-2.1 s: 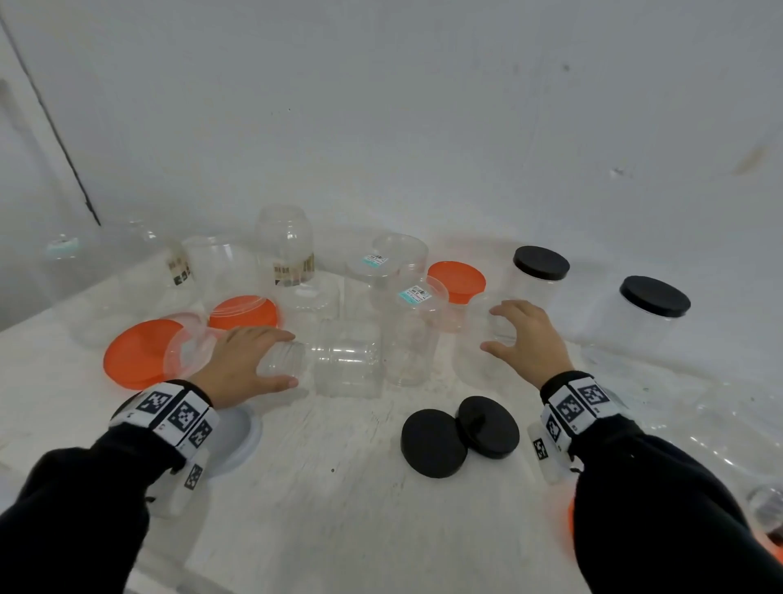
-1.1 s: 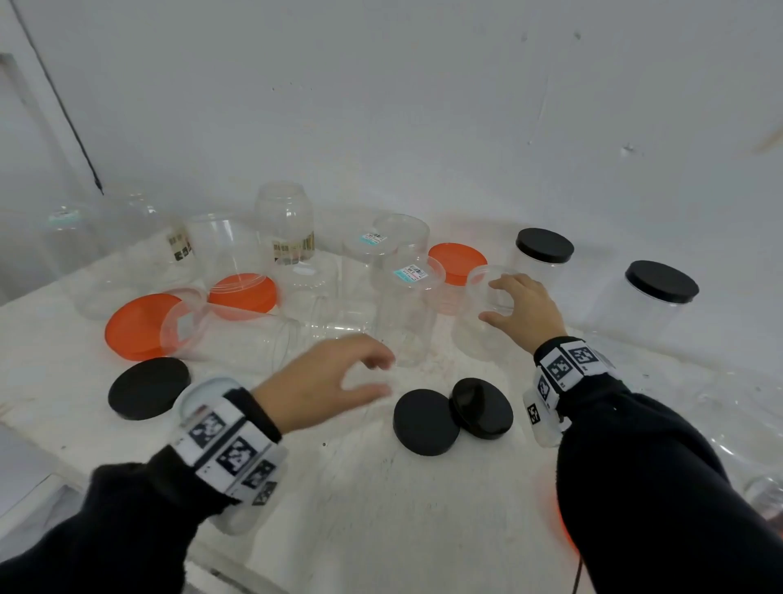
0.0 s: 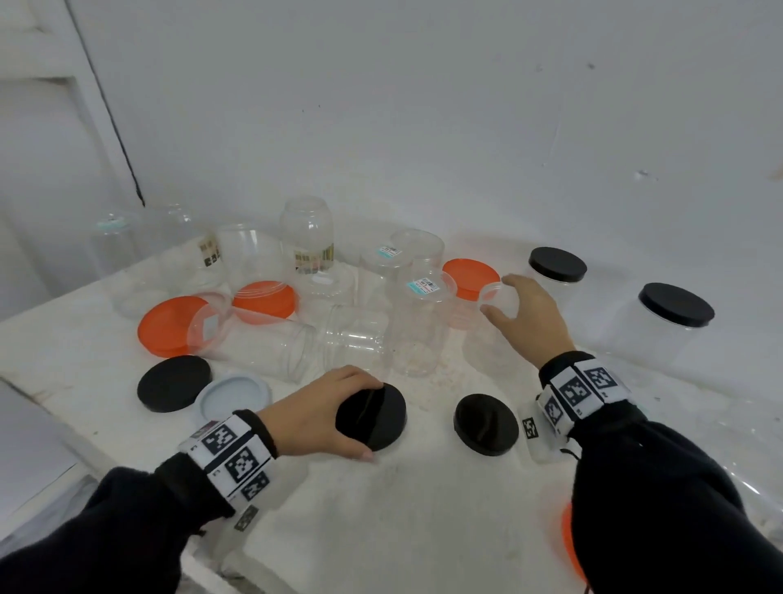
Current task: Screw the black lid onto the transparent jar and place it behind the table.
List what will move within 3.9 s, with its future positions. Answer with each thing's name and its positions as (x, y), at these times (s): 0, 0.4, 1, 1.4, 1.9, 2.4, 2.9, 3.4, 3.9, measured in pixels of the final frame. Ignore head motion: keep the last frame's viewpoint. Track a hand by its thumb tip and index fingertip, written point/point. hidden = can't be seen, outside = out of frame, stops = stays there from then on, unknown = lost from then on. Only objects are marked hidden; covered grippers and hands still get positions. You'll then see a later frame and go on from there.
black lid: (371, 416) (231, 386) (74, 395) (46, 386) (94, 367) (182, 349) (240, 331) (315, 359) (316, 357)
tall clear jar: (251, 339) (251, 339) (252, 334) (225, 327) (269, 314) (290, 406) (300, 405) (302, 417) (283, 416)
left hand: (383, 466)/(389, 385) (235, 426)/(241, 354) (62, 437)/(90, 361) (22, 431)/(62, 354) (66, 413)/(111, 335) (157, 392)/(196, 311) (221, 368)/(256, 298) (294, 398)/(339, 327) (291, 405)/(333, 307)
right hand: (484, 303)/(502, 276) (327, 316)/(334, 288) (260, 371)/(280, 307) (249, 357)/(262, 294) (257, 342)/(297, 267) (290, 401)/(331, 322) (288, 406)/(351, 350) (295, 409)/(351, 352) (286, 430)/(355, 347)

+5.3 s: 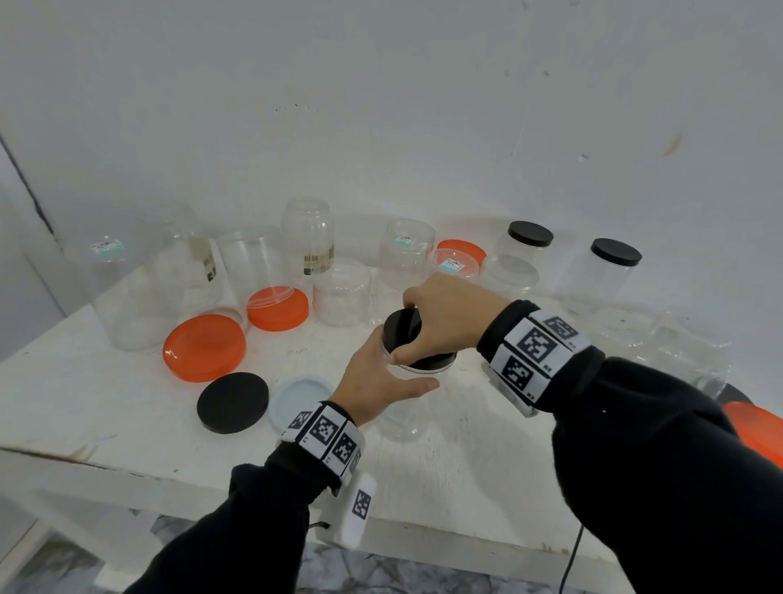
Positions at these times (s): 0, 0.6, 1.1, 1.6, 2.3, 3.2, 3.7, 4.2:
right hand: (387, 353)/(413, 320) (394, 364)/(396, 315) (394, 364)/(383, 315) (408, 372)/(378, 322) (376, 346)/(405, 314) (402, 369)/(388, 320) (399, 365)/(381, 320) (409, 377)/(375, 329)

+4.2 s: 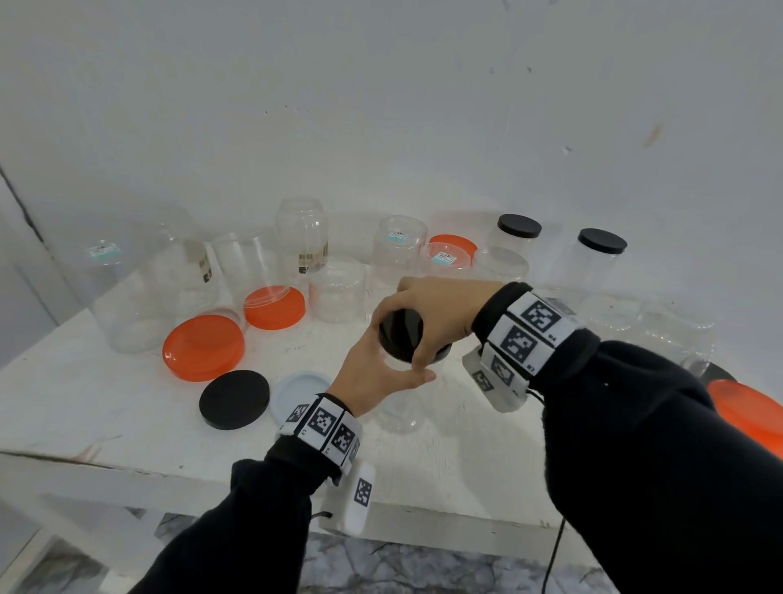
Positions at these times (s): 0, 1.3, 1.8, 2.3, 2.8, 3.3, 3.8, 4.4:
black lid: (411, 334) (411, 339) (413, 338) (413, 340) (505, 329) (585, 282) (633, 227) (595, 255)
tall clear jar: (404, 388) (403, 392) (404, 393) (405, 394) (487, 377) (554, 324) (591, 261) (580, 288)
left hand: (432, 372)/(405, 317) (432, 376)/(408, 320) (437, 379)/(410, 320) (436, 381)/(413, 324) (444, 346)/(443, 309) (479, 257)/(460, 232) (464, 269)/(453, 247) (485, 263)/(458, 251)
right hand: (407, 365)/(372, 320) (401, 369)/(374, 318) (376, 350)/(391, 309) (386, 358)/(377, 312) (495, 356)/(473, 305) (565, 315)/(550, 259) (610, 254)/(611, 205) (589, 284)/(566, 243)

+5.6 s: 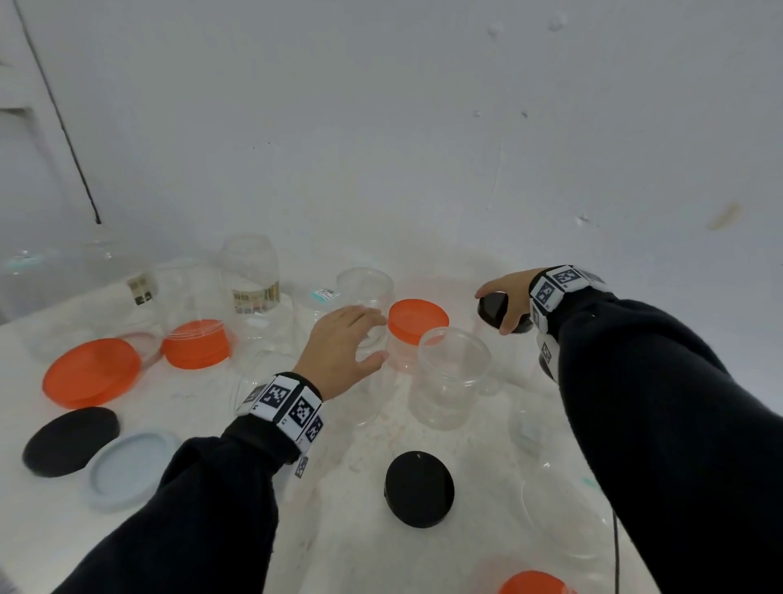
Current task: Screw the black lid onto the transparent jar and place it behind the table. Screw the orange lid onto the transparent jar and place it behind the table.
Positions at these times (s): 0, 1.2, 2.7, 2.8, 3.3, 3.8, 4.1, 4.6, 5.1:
clear jar with black lid: (492, 344) (530, 358) stops
orange lid: (535, 584) (535, 584) (535, 584) (535, 584) outside (419, 591) (418, 593) (279, 475) (265, 470)
short wide clear jar: (578, 487) (578, 487) (584, 499) (594, 465) (591, 467) (522, 487) (496, 496) (383, 547) (293, 544)
left hand: (388, 352)/(386, 328) (387, 353)/(384, 324) (453, 446)/(446, 421) (491, 553)/(488, 526) outside outside/(429, 574) outside/(431, 565) (257, 573)/(290, 446) (218, 555)/(262, 441)
right hand: (499, 333)/(477, 295) (556, 343)/(540, 309) (592, 521)/(570, 412) (604, 514)/(596, 405) (577, 513)/(618, 409) (515, 543)/(565, 435) (484, 538)/(539, 451) outside/(420, 507) outside/(337, 498)

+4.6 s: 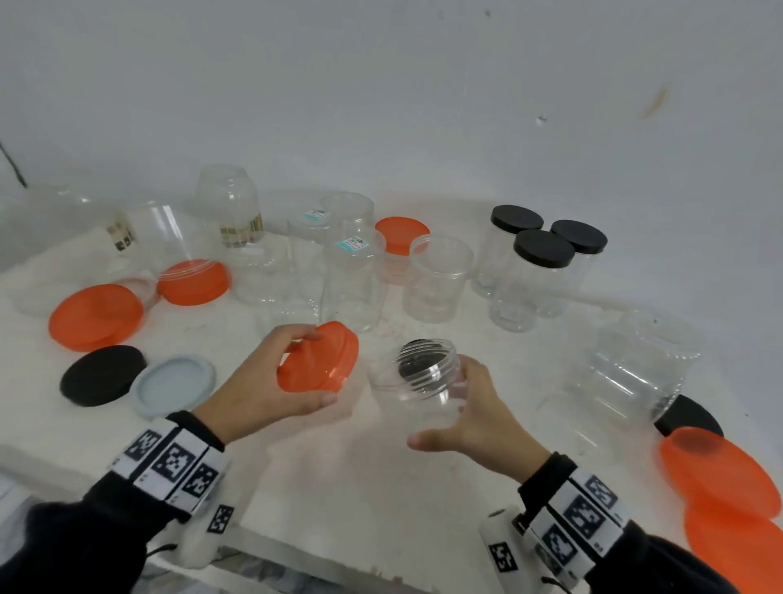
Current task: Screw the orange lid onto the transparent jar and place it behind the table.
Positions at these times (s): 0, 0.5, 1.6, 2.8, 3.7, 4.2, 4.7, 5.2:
orange lid: (318, 360) (302, 359) (371, 372) (369, 375) (369, 383) stops
short wide clear jar: (417, 388) (340, 405) (353, 395) (354, 394) (353, 400) stops
left hand: (335, 405)/(326, 332) (299, 402)/(304, 328) (346, 422)/(352, 329) (349, 420)/(362, 345) (345, 423)/(362, 350) (347, 426)/(362, 352) (350, 428)/(363, 352) (356, 429)/(365, 348)
right hand: (404, 442)/(439, 359) (321, 447)/(369, 370) (347, 421)/(406, 333) (385, 414)/(320, 354) (385, 423)/(321, 358) (369, 428)/(322, 352) (343, 427)/(331, 337) (324, 414)/(342, 337)

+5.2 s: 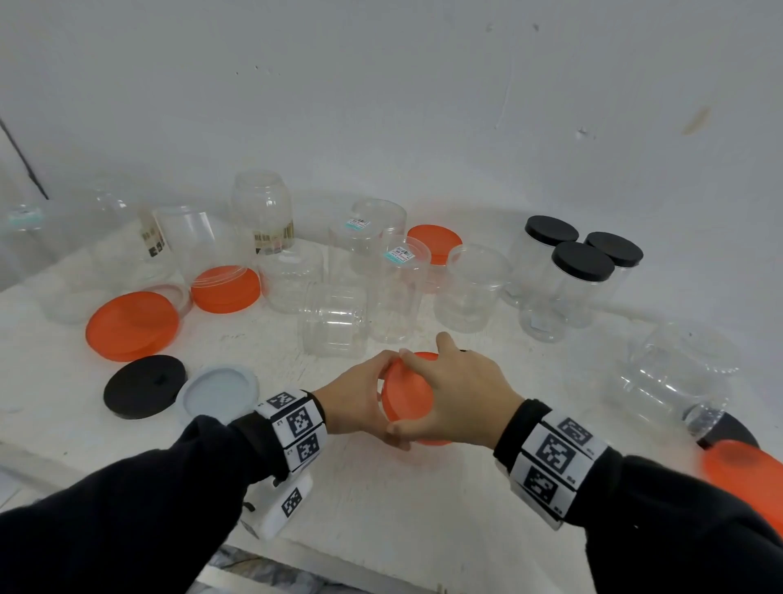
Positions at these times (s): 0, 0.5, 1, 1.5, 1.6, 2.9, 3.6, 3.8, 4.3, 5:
clear jar with transparent lid: (471, 288) (471, 288) (471, 288) (471, 288) (471, 288) (471, 288) (471, 288) (471, 288) (478, 286) (443, 281)
orange lid: (421, 397) (423, 398) (425, 400) (425, 399) (424, 401) (425, 402) (428, 410) (460, 430) (566, 401) (532, 319)
short wide clear jar: (411, 416) (413, 418) (415, 420) (414, 419) (414, 420) (413, 420) (416, 428) (455, 455) (557, 424) (524, 347)
left hand: (412, 444)/(415, 361) (414, 446)/(415, 364) (413, 445)/(415, 361) (412, 445)/(415, 361) (412, 445)/(415, 362) (414, 449)/(418, 367) (414, 462)/(430, 375) (410, 438)/(435, 376) (510, 302)/(508, 280) (477, 298)/(486, 266)
right hand: (386, 430)/(394, 350) (400, 438)/(386, 357) (402, 429)/(394, 347) (422, 448)/(382, 364) (434, 452)/(381, 376) (426, 459)/(383, 376) (416, 463)/(394, 373) (452, 483)/(418, 390) (549, 440)/(536, 364) (521, 340)/(514, 304)

